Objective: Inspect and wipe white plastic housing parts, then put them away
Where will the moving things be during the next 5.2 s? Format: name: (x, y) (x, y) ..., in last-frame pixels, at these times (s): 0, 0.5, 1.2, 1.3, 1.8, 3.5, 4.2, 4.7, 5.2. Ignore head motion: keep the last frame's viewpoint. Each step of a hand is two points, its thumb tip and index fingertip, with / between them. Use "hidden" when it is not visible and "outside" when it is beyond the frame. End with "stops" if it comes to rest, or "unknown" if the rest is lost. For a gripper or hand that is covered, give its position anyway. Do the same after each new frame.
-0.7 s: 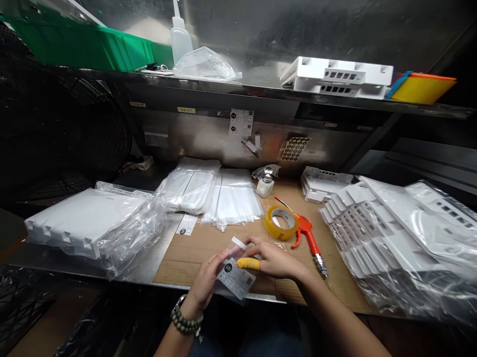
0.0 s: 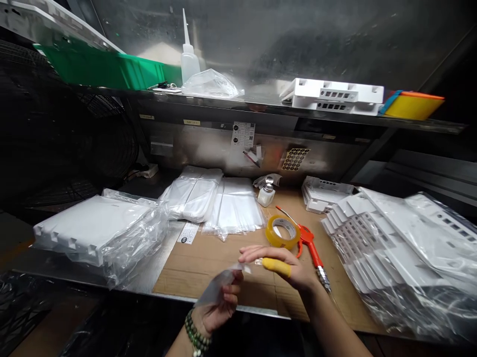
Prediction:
clear adhesive label pouch: (219, 287) (253, 304) (244, 288) (245, 285) (235, 287) hidden hidden hidden outside
printed white label card: (240, 305) (248, 312) (244, 304) (243, 294) (235, 292) hidden hidden hidden outside
white backing strip: (243, 268) (249, 263) (241, 264) (258, 250) hidden outside hidden hidden hidden
right hand: (262, 271)/(244, 264) (245, 269)/(248, 269) (246, 265)/(247, 266) (266, 245)/(263, 252) (242, 271)/(238, 266) outside unknown

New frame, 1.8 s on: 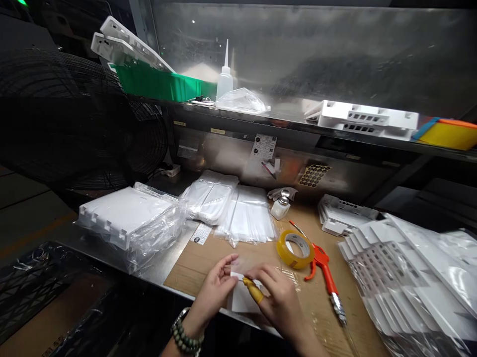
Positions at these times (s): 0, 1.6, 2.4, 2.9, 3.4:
clear adhesive label pouch: (244, 296) hidden hidden hidden outside
printed white label card: (244, 300) hidden hidden hidden outside
right hand: (254, 279)/(250, 274) outside unknown

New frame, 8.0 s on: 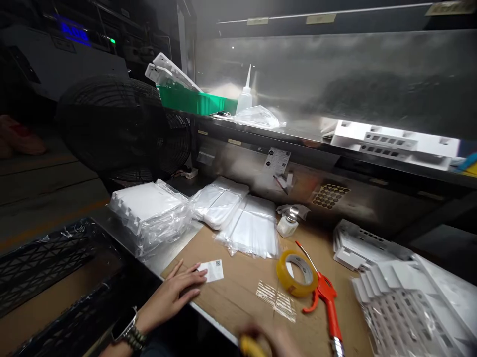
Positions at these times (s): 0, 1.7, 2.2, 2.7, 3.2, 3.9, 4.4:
clear adhesive label pouch: hidden (220, 150) (228, 263) (233, 288) (242, 294) (238, 304) (236, 300)
printed white label card: (211, 271) (244, 245) (254, 310) (258, 295) (246, 280) (242, 298) (235, 305)
white backing strip: hidden (225, 169) (225, 277) (241, 269) stops
left hand: (201, 288)/(208, 280) (210, 144)/(208, 151) (224, 244)/(210, 245) (232, 279)/(239, 285) (242, 288)/(240, 289) (237, 275)/(240, 283) (237, 271)/(241, 274)
right hand: (233, 317)/(231, 296) (242, 253)/(237, 248) (269, 301)/(252, 297) (252, 295)/(253, 294) (263, 285)/(264, 283) (254, 289)/(251, 293) (241, 293)/(240, 298)

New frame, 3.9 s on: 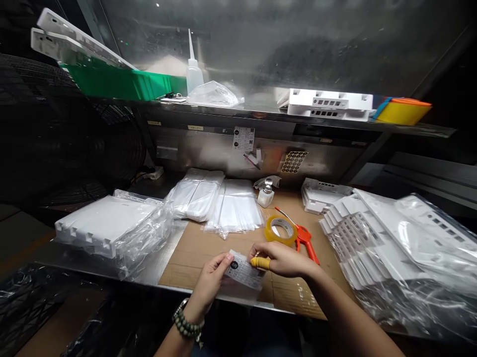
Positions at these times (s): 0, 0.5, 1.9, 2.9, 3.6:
clear adhesive label pouch: (242, 277) (240, 274) (263, 299) (244, 275) (244, 265)
printed white label card: (244, 271) (240, 278) (261, 310) (244, 282) hidden
white backing strip: (234, 251) (235, 251) (249, 261) (300, 251) hidden
left hand: (235, 255)/(239, 259) (234, 251)/(238, 253) (244, 264)/(246, 264) (227, 254)/(227, 259) (235, 278)/(238, 246)
right hand: (252, 260)/(250, 264) (243, 267)/(242, 272) (255, 263)/(254, 261) (300, 228)/(299, 233) (238, 272)/(237, 271)

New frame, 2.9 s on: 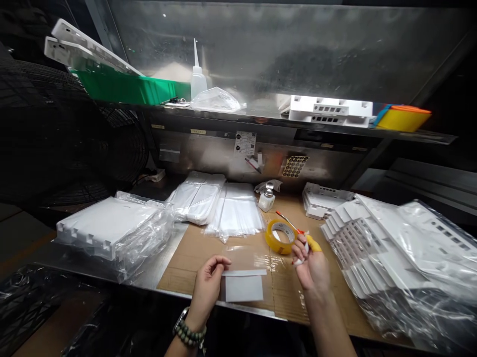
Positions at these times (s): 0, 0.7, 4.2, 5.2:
clear adhesive label pouch: (244, 281) (245, 270) (269, 284) outside
printed white label card: (244, 288) hidden (270, 287) outside
left hand: (227, 258)/(227, 263) (235, 283)/(239, 251) (250, 296)/(237, 272) unknown
right hand: (301, 233)/(300, 238) (238, 277)/(237, 276) (332, 327)/(312, 277) unknown

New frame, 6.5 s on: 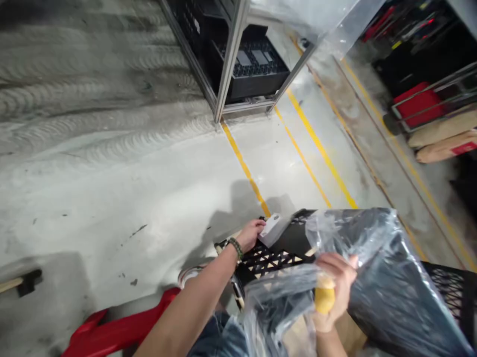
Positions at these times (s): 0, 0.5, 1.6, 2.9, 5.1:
clear adhesive label pouch: (274, 229) (284, 227) hidden hidden hidden
printed white label card: (272, 226) (282, 225) hidden hidden hidden
clear plastic crate liner: (332, 283) (342, 289) (349, 304) hidden hidden
left hand: (265, 222)/(265, 222) (275, 220)/(273, 219) (305, 235)/(304, 226) unknown
right hand: (319, 286)/(310, 270) (334, 286)/(332, 279) (328, 278)/(325, 270) unknown

